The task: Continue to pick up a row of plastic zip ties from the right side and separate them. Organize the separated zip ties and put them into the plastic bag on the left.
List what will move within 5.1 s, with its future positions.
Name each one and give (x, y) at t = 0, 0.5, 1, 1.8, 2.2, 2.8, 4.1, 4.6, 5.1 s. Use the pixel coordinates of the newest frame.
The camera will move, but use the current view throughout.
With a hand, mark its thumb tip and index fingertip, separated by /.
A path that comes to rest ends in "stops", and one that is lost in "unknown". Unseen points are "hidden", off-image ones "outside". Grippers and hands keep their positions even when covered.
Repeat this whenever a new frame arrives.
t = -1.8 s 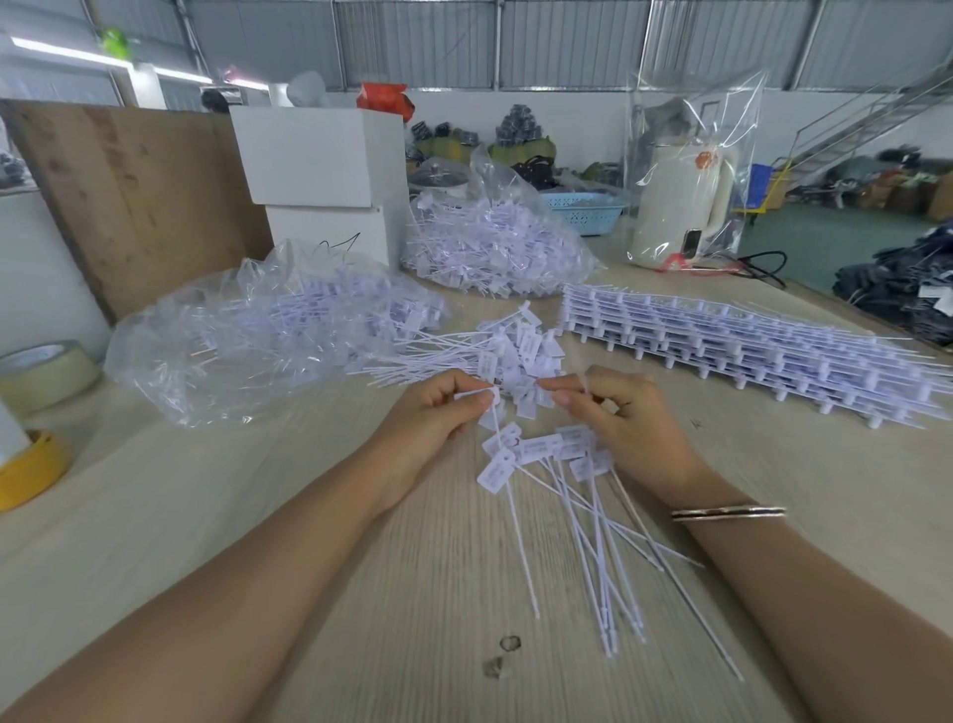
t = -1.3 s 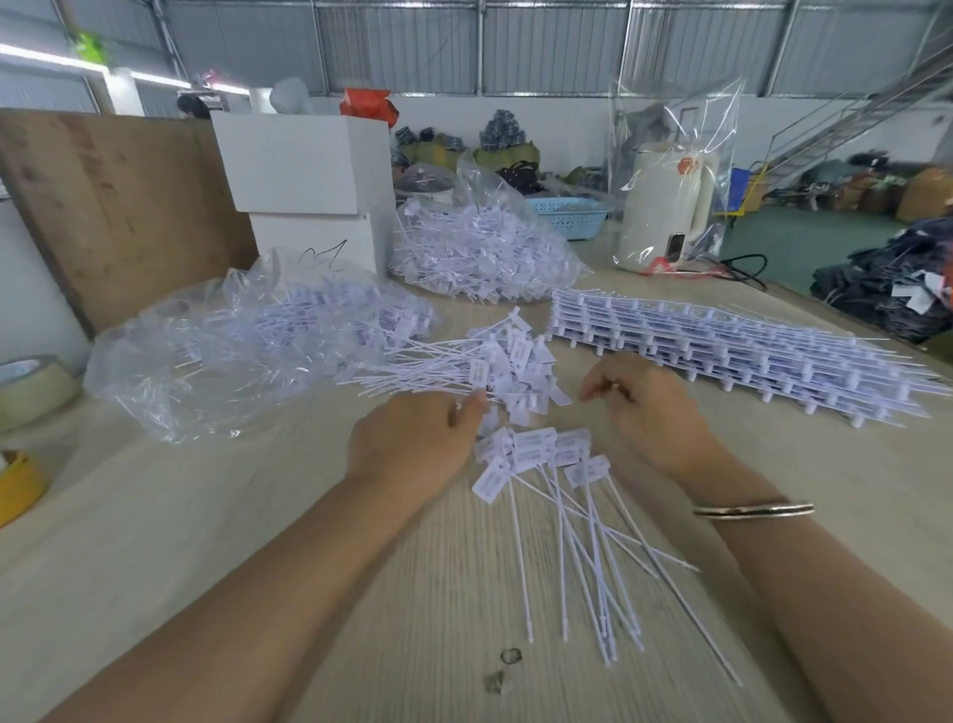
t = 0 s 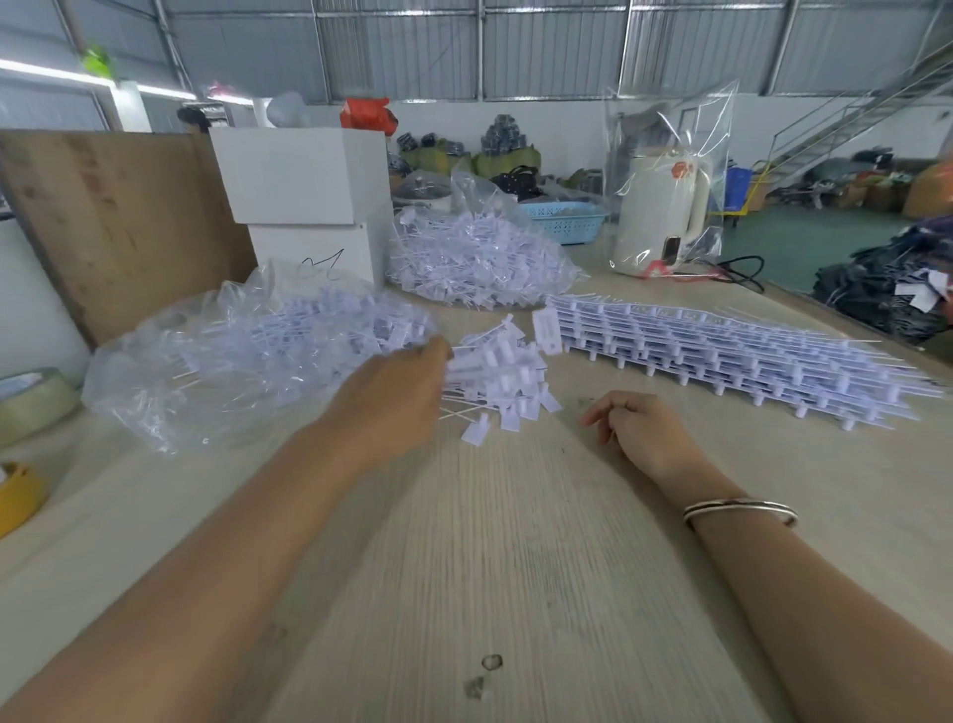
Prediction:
strip of joined white zip ties: hidden hidden hidden (679, 331) (666, 332) (611, 359) (355, 481) (394, 454) (282, 516)
left hand: (431, 374)/(439, 366) (466, 409)/(453, 350) (527, 410)/(512, 352) (628, 330)/(629, 349) (607, 331)/(619, 340) (593, 359)/(601, 366) (467, 395)/(453, 404) (490, 428)/(478, 431) (522, 449)/(511, 479)
right hand: (619, 418)/(582, 425) (605, 422)/(574, 435) (605, 424)/(571, 436) (609, 405)/(598, 419) (608, 411)/(597, 417) (635, 348)/(610, 346) (616, 314)/(595, 336) (551, 441)/(520, 373) (522, 456)/(507, 432)

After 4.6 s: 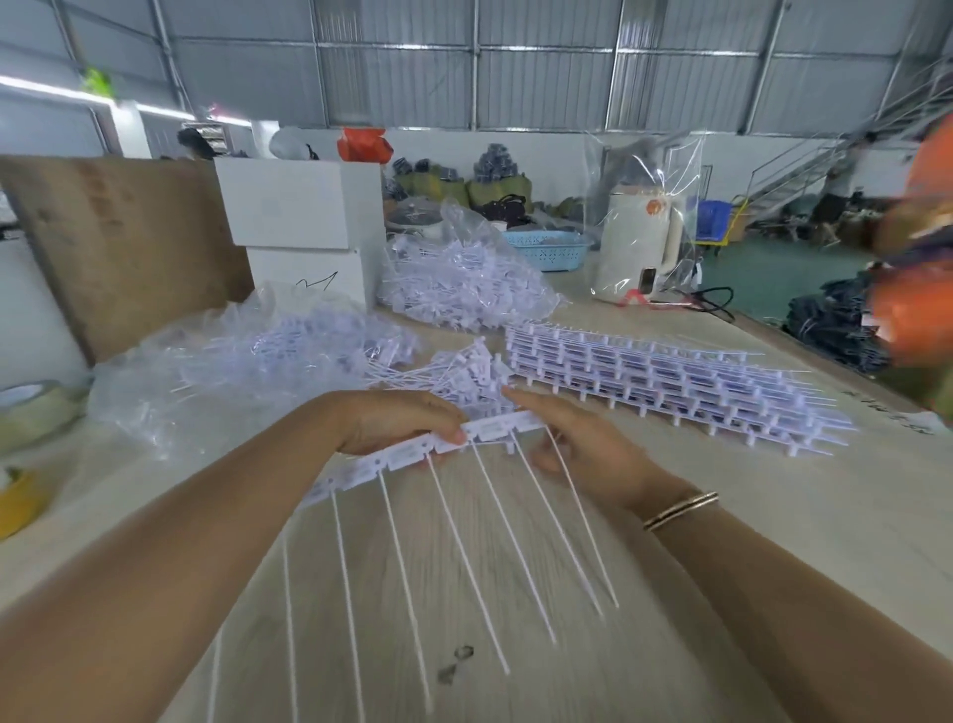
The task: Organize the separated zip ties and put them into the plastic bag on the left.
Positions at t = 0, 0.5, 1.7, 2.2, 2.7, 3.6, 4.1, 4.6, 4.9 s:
strip of joined white zip ties: (380, 465) (274, 521) (273, 516) (253, 517) (263, 512) (281, 515) (289, 512) (284, 513) (275, 511)
left hand: (470, 442)/(459, 445) (498, 462)/(488, 490) (492, 491)/(487, 492) (466, 467)/(481, 460) (463, 464)/(485, 443) (474, 474)/(457, 497) (479, 481)/(457, 490) (471, 482)/(460, 496) (456, 464)/(446, 469)
right hand: (526, 456)/(498, 392) (498, 469)/(485, 446) (497, 454)/(503, 488) (519, 457)/(494, 433) (534, 459)/(502, 451) (481, 476)/(469, 462) (488, 463)/(490, 476) (517, 455)/(495, 428) (537, 462)/(496, 462)

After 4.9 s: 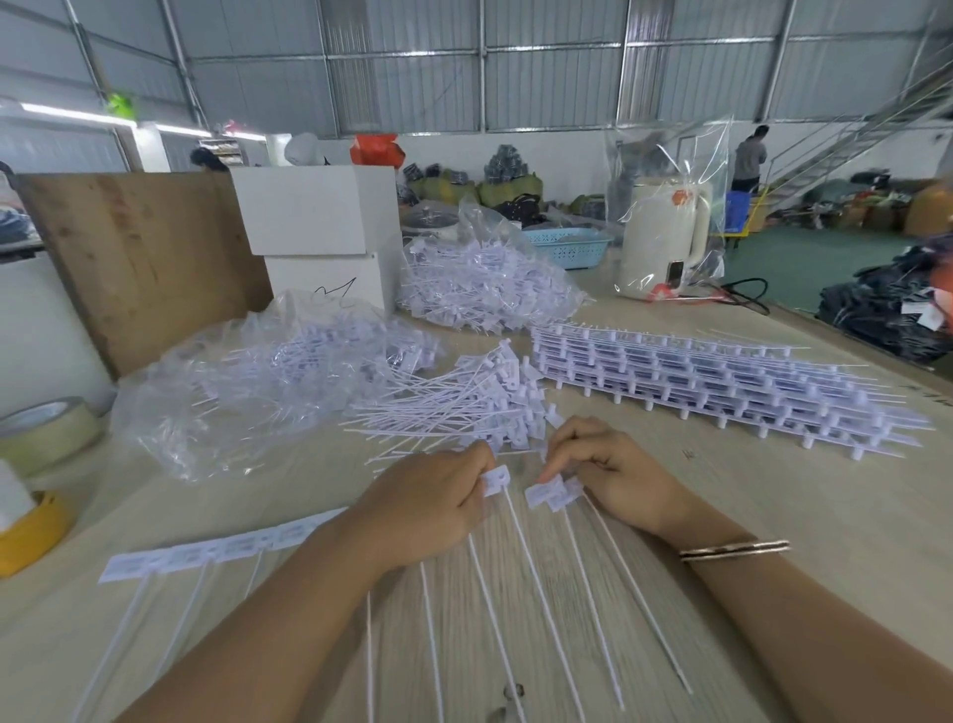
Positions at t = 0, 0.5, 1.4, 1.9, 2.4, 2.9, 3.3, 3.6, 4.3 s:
strip of joined white zip ties: (302, 529) (310, 535) (292, 541) (287, 542) (279, 541) (393, 530) (395, 542) stops
left hand: (491, 474)/(480, 481) (503, 471)/(507, 485) (498, 494)/(485, 515) (492, 489)/(473, 504) (472, 488)/(478, 505) (510, 472)/(517, 449) (480, 470)/(470, 494) (478, 466)/(466, 493) (484, 477)/(474, 498)
right hand: (576, 470)/(533, 472) (525, 486)/(512, 475) (522, 484)/(530, 480) (534, 459)/(570, 490) (560, 469)/(525, 462) (527, 482)/(498, 456) (530, 464)/(500, 450) (510, 489)/(501, 454) (582, 410)/(574, 433)

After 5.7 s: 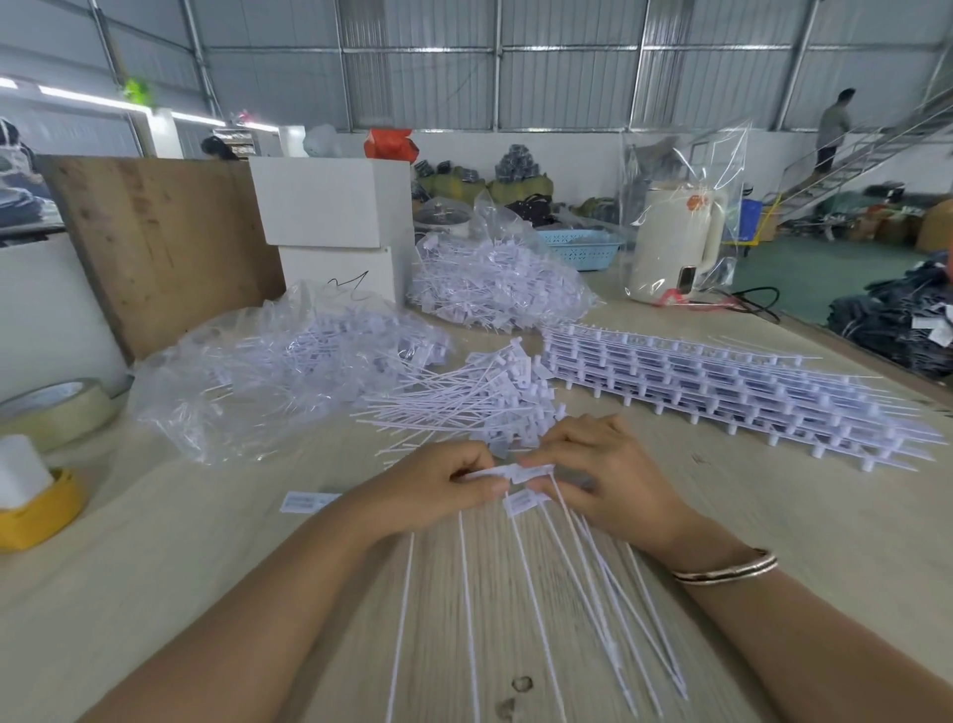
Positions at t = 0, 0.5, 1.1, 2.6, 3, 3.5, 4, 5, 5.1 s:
strip of joined white zip ties: (459, 522) (453, 516) (408, 527) (453, 494) (479, 504) (466, 513) (463, 517) (456, 496) (456, 495)
left hand: (507, 482)/(488, 495) (499, 484)/(491, 490) (483, 463)/(496, 473) (463, 463)/(480, 464) (486, 470)/(502, 466) (502, 469)/(493, 493) (501, 476)/(476, 490) (471, 467)/(488, 467) (461, 469)/(486, 462)
right hand: (526, 479)/(519, 458) (534, 456)/(527, 464) (578, 456)/(535, 447) (568, 465)/(533, 443) (549, 470)/(523, 436) (537, 471)/(525, 455) (531, 474)/(528, 463) (551, 451)/(530, 429) (562, 463)/(529, 451)

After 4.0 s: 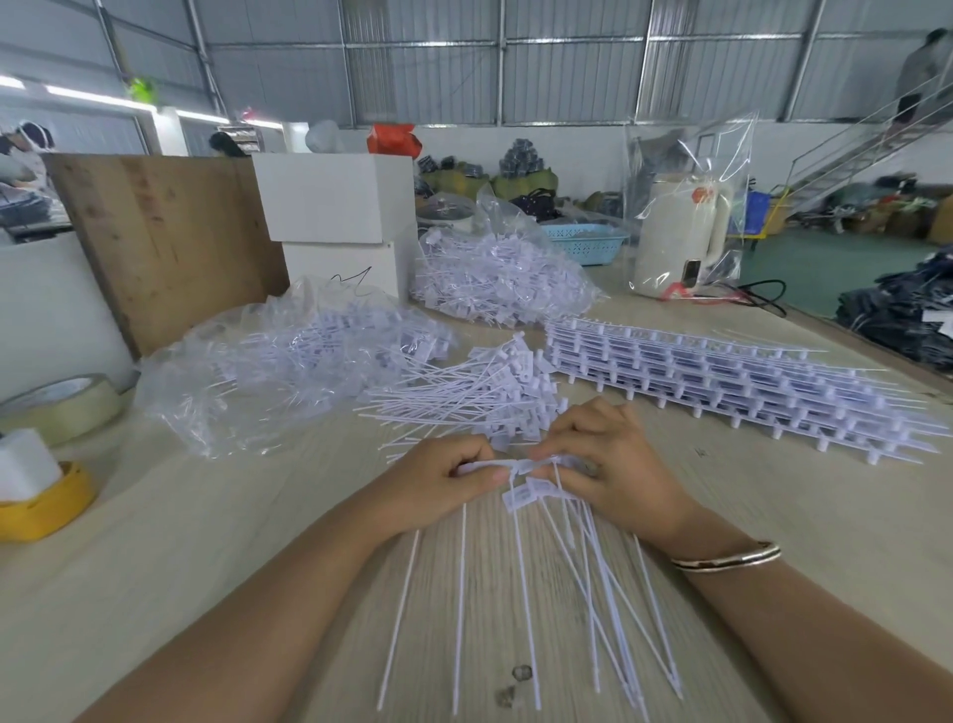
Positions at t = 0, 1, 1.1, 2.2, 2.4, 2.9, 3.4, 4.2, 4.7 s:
strip of joined white zip ties: (465, 510) (457, 489) (457, 489) (499, 461) (497, 460) (504, 451) (507, 457) (479, 453) (519, 445)
left hand: (502, 469)/(477, 483) (472, 460)/(488, 461) (462, 463)/(487, 455) (505, 459)/(497, 480) (507, 461)/(502, 478) (514, 452)/(509, 471) (511, 456)/(507, 476) (475, 459)/(483, 465) (501, 445)/(514, 458)
right hand: (532, 468)/(529, 457) (552, 445)/(531, 423) (563, 457)/(530, 444) (536, 463)/(528, 446) (535, 455)/(529, 449) (548, 432)/(541, 446) (545, 440)/(541, 465) (576, 442)/(537, 422) (546, 444)/(536, 428)

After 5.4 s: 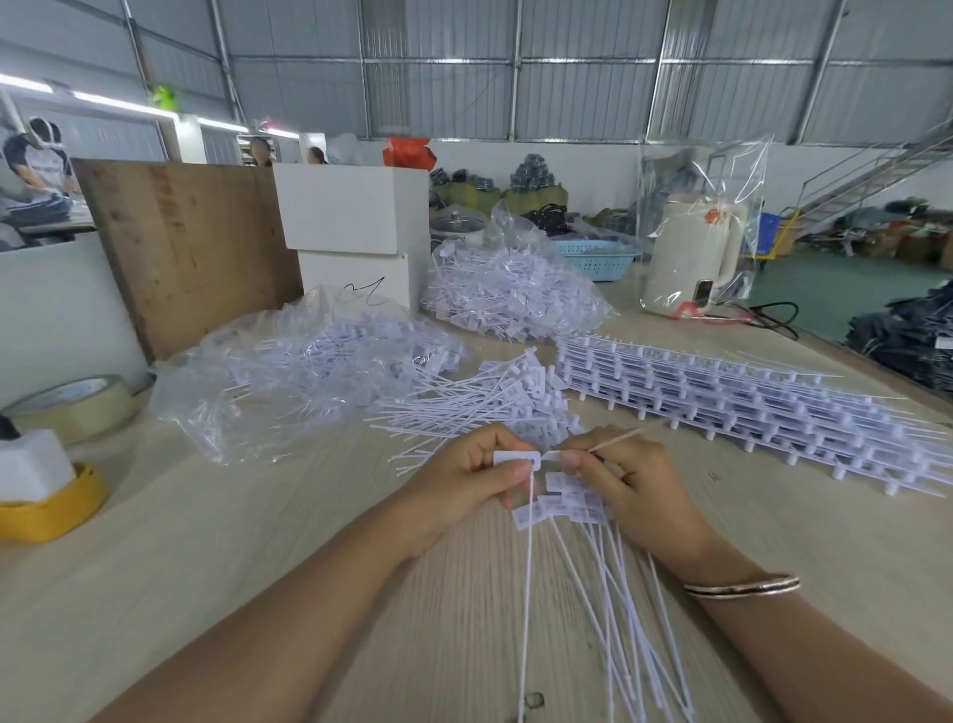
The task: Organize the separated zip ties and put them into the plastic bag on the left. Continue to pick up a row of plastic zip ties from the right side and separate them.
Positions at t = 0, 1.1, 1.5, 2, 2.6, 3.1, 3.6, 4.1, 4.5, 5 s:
bunch of white zip ties: (602, 555) (605, 552) (537, 537) (515, 393) (506, 421) hidden hidden hidden hidden hidden
strip of joined white zip ties: hidden hidden hidden hidden hidden hidden (729, 381) (718, 383) (696, 407) (671, 408)
left hand: (530, 468)/(531, 468) (577, 479)/(509, 529) (557, 534)/(525, 513) (475, 401)/(494, 387) (496, 445)/(501, 389) (607, 434)/(627, 431) (673, 370)/(671, 395) (646, 365)/(666, 381) (647, 407)/(655, 411) (646, 393)/(661, 403)
right hand: (552, 451)/(542, 454) (677, 552)/(689, 575) (609, 519)/(573, 540) (663, 450)/(624, 440) (650, 451)/(613, 451) (655, 452)/(627, 456) (685, 443)/(669, 432) (686, 440)/(670, 431) (667, 390)/(647, 393) (658, 386)/(669, 412)

